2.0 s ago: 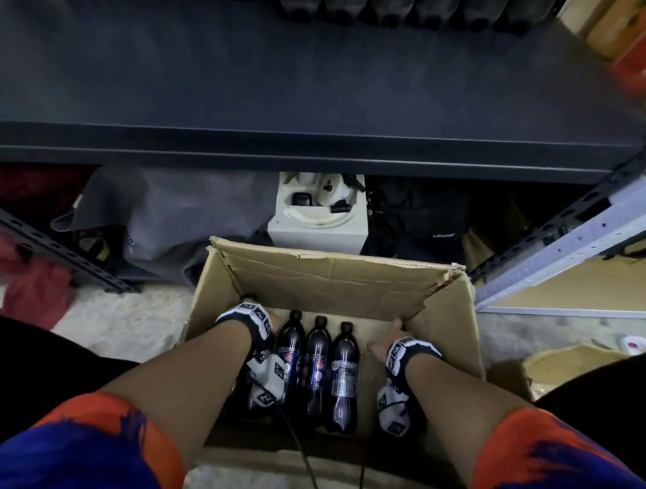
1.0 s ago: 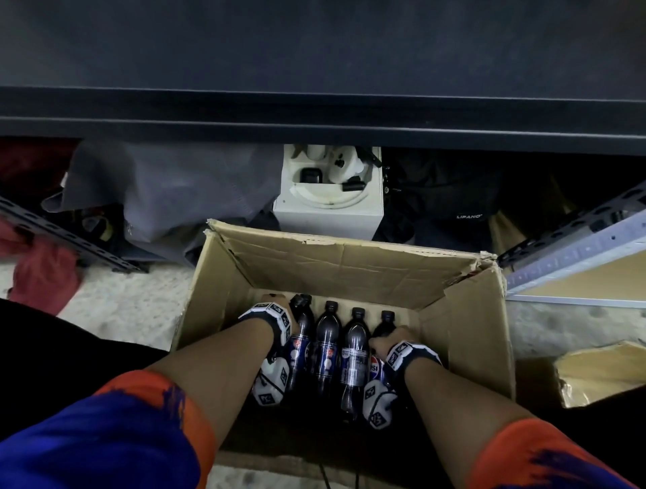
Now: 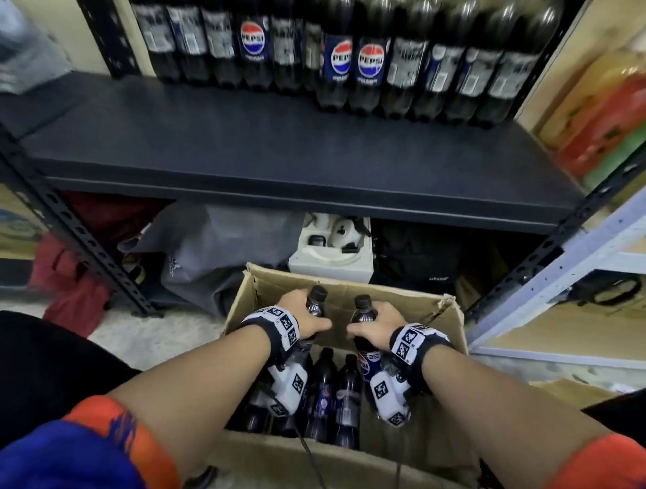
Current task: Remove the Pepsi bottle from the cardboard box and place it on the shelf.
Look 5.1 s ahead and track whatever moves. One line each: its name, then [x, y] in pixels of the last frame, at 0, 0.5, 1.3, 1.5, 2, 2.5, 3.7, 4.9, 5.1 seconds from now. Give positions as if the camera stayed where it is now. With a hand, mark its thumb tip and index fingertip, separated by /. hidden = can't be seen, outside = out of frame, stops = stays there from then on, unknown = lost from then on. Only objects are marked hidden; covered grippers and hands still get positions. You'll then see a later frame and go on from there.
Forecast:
Pepsi bottle with black cap: [306, 331] [319, 233] [277, 85] [289, 88] [291, 80] [291, 86] [266, 49] [265, 36] [265, 36]
Pepsi bottle with black cap: [368, 345] [402, 244] [365, 93] [360, 90] [359, 89] [343, 90] [309, 50] [300, 33] [299, 32]
left hand: [330, 323]/[322, 311] [353, 213]/[341, 202] [305, 37]/[293, 10] [318, 54]/[299, 1] [313, 32]/outside [299, 48]/outside [271, 37]/outside [269, 26]/outside [269, 23]/outside
right hand: [344, 331]/[353, 325] [381, 219]/[382, 205] [336, 38]/[351, 36] [325, 16]/[344, 33] [346, 70]/outside [330, 65]/outside [289, 35]/outside [290, 23]/outside [291, 19]/outside

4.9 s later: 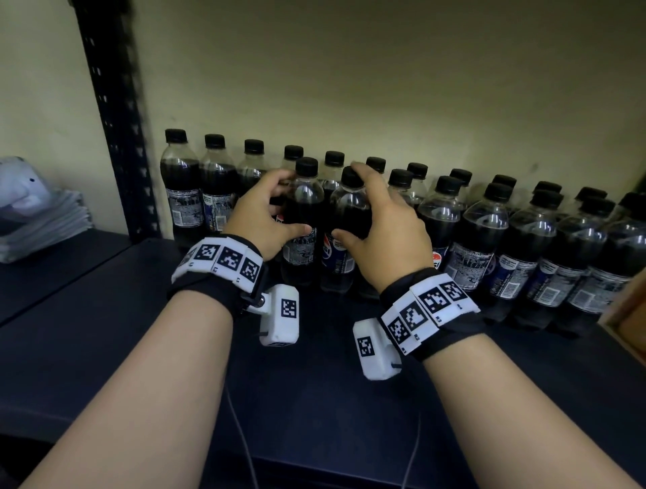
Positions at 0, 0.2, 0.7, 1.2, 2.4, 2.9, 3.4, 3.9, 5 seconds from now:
left hand: [311, 229]/[294, 173] [311, 224]/[293, 169] [303, 215]/[286, 187] [318, 243]/[299, 211] outside outside unknown
right hand: [338, 233]/[358, 163] [338, 228]/[362, 158] [337, 224]/[359, 182] [397, 261]/[416, 226] outside outside outside outside outside

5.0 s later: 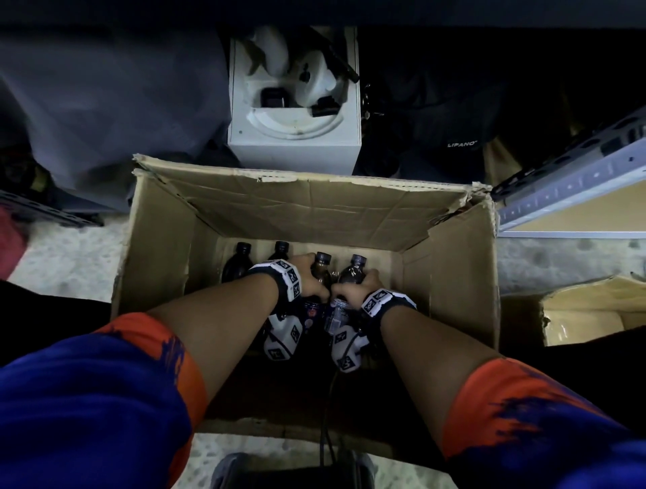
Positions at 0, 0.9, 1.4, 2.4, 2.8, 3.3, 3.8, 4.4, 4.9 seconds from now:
Pepsi bottle with black cap: [314, 297] [296, 287] [230, 274] hidden hidden hidden hidden hidden hidden
Pepsi bottle with black cap: [344, 302] [355, 286] [336, 268] hidden hidden hidden hidden hidden hidden
left hand: [328, 299]/[319, 269] [319, 273]/[309, 262] [285, 246]/[269, 228] unknown
right hand: [327, 290]/[361, 274] [331, 258]/[345, 257] [292, 230]/[310, 222] unknown

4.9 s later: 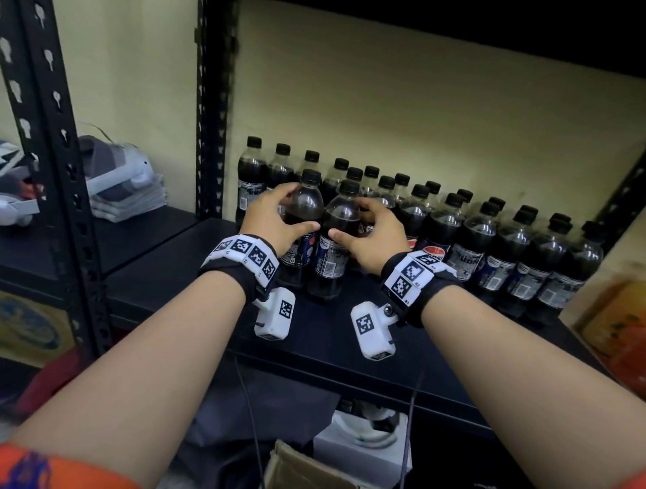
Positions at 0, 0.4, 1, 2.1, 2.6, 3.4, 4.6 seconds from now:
Pepsi bottle with black cap: [300, 230] [287, 210] [278, 199] [285, 199] [286, 194] stops
Pepsi bottle with black cap: [334, 242] [317, 224] [308, 211] [310, 210] stops
left hand: [319, 224]/[297, 185] [302, 209]/[282, 174] [290, 199]/[274, 168] [292, 194]/[275, 167] [314, 204]/[294, 194] [386, 431]/[361, 394] outside
right hand: [331, 230]/[355, 199] [310, 213]/[334, 185] [304, 208]/[321, 178] [311, 201]/[327, 154] [358, 218]/[367, 186] [426, 454]/[424, 410] outside

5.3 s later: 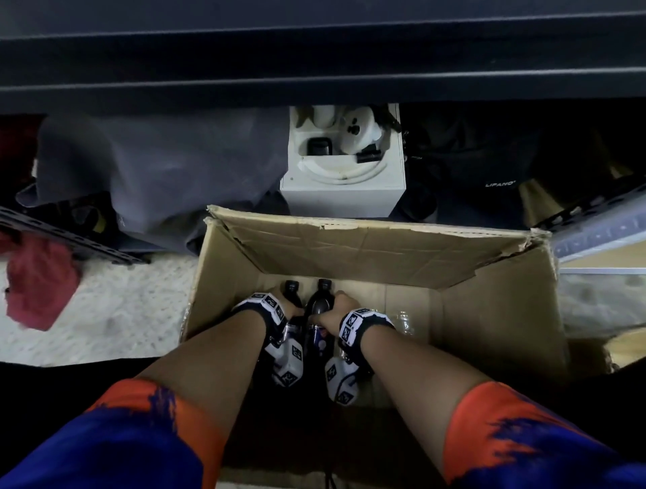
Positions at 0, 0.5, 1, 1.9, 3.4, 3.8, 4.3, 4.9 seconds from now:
Pepsi bottle with black cap: [319, 325] [332, 327] [365, 331] outside hidden hidden hidden outside
left hand: [304, 308]/[285, 303] [310, 311]/[282, 295] [314, 292]/[305, 290] unknown
right hand: [309, 321]/[329, 307] [315, 311]/[333, 299] [343, 310]/[355, 297] [528, 61]/outside unknown

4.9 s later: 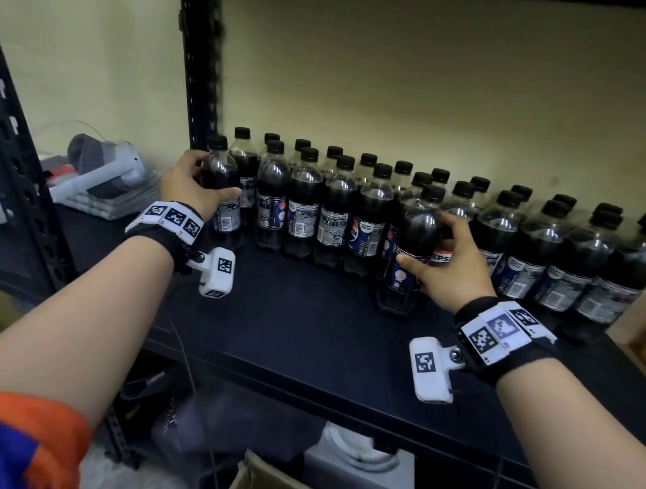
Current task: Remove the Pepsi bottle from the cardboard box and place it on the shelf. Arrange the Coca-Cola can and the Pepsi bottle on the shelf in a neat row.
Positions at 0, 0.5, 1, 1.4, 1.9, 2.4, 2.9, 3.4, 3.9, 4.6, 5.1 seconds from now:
Pepsi bottle with black cap: [222, 196] [239, 188] stops
Pepsi bottle with black cap: [413, 252] [403, 246] [402, 245] [403, 249] [479, 285] [631, 358] [637, 352] outside outside [625, 296] [635, 306]
left hand: [240, 188]/[211, 159] [252, 183]/[229, 156] [250, 189]/[233, 152] [251, 198]/[233, 189] [308, 256]/[285, 228] [344, 370]/[333, 330] [356, 383]/[344, 344] [356, 383]/[342, 344] [355, 385]/[344, 345] [354, 383]/[344, 343] [347, 422]/[339, 359]
right hand: [400, 256]/[435, 212] [390, 252]/[424, 213] [388, 252]/[422, 214] [393, 252]/[424, 208] [465, 285]/[505, 235] [608, 354]/outside [609, 365]/outside [599, 374]/outside [599, 336]/outside [575, 313]/[636, 307] [571, 370]/[615, 358]

